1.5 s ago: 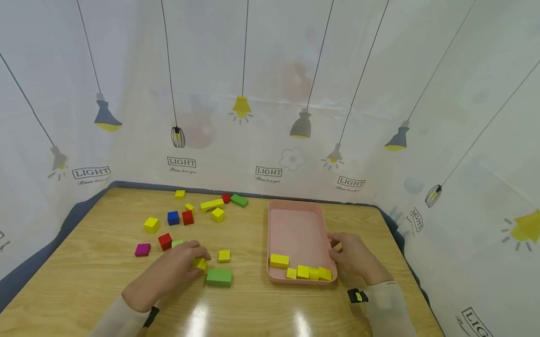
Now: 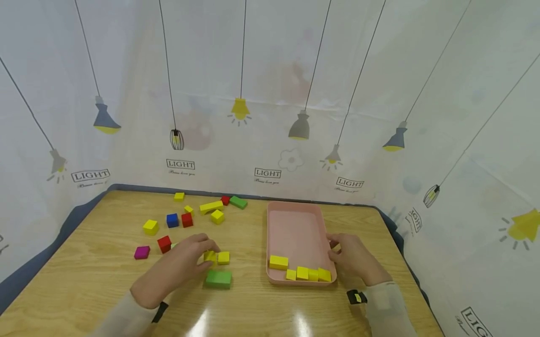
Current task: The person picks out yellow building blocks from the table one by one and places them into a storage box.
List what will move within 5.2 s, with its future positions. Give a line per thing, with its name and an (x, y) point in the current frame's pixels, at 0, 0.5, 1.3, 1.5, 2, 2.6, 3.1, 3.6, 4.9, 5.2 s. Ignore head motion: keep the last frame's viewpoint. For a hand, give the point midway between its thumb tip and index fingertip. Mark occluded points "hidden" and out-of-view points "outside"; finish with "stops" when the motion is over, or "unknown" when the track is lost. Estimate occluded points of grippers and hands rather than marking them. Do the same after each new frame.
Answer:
yellow cube block: (210, 256) (229, 254) (283, 250) (303, 252) (322, 263) (312, 257) stops
left hand: (220, 257) (237, 254) (289, 251) (305, 252) (321, 258) (313, 255) (291, 252) (265, 248) (230, 255) (233, 255)

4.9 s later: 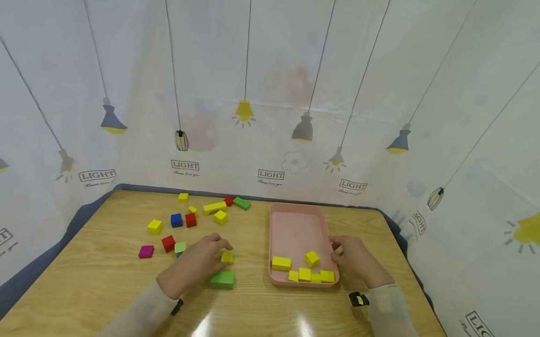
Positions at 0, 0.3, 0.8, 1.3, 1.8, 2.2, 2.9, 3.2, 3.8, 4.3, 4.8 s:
flat yellow square block: (227, 257) (228, 256) (230, 256) (235, 252) (252, 247) (271, 244) (301, 254) (300, 260) stops
left hand: (233, 255) (236, 255) (236, 256) (242, 252) (258, 247) (277, 245) (306, 254) (304, 254) (283, 237) (250, 224) (233, 221)

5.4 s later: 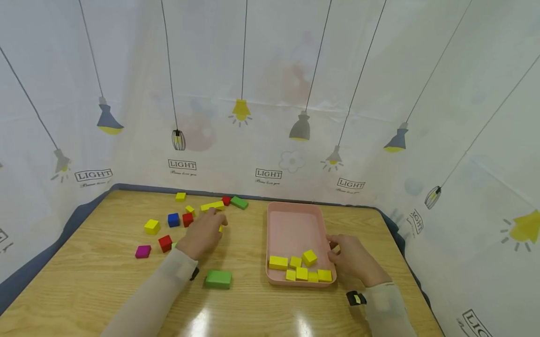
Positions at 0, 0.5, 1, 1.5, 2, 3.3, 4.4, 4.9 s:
yellow cube block: (220, 228) (221, 231) (226, 233) (231, 232) (248, 230) (293, 249) (285, 250) (285, 250)
left hand: (227, 226) (228, 230) (234, 232) (239, 232) (255, 229) (295, 245) (248, 223) (195, 220)

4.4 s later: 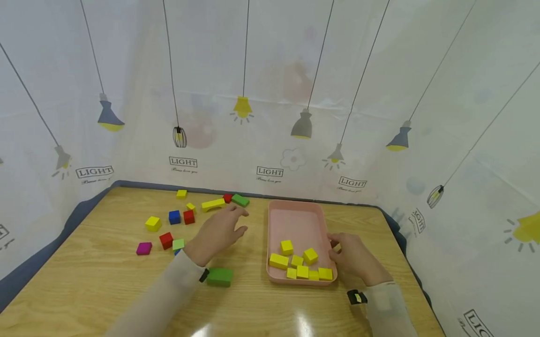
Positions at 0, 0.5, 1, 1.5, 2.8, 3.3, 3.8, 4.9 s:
yellow cube block: (153, 224) (153, 224) (154, 221) (156, 223) (164, 219) (183, 218) (213, 218) (274, 238)
left hand: (249, 222) (196, 218) (164, 216) (164, 222) (172, 220) (191, 217) (220, 218) (280, 239)

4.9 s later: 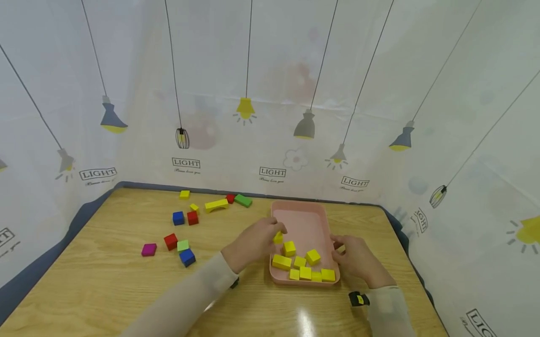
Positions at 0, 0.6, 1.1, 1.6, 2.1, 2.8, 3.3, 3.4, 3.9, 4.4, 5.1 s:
flat yellow square block: (185, 195) (185, 195) (185, 195) (185, 194) (186, 193) (188, 209) (185, 220) (185, 220) (186, 217) (215, 219) (264, 230)
left hand: (283, 239) (280, 238) (246, 217) (204, 199) (202, 200) (190, 210) (189, 220) (189, 220) (194, 216) (220, 218) (268, 228)

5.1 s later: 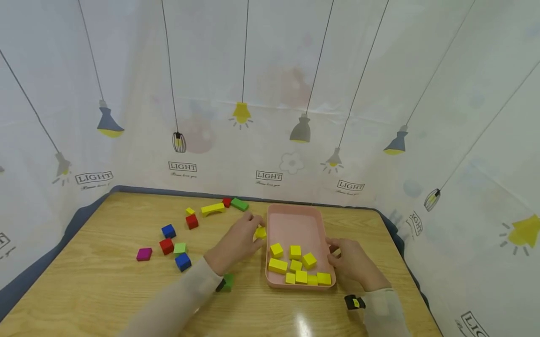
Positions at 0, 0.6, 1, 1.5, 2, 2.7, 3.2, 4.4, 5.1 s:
flat yellow square block: (261, 233) (278, 233) (275, 240) (275, 240) (275, 240) (275, 240) (275, 240) (275, 240) hidden
small yellow block: (190, 212) (190, 212) (190, 212) (190, 212) hidden hidden hidden (249, 222) (282, 241)
left hand: (264, 231) (281, 231) (279, 229) (251, 216) (212, 209) (203, 215) (207, 215) (255, 221) (285, 240)

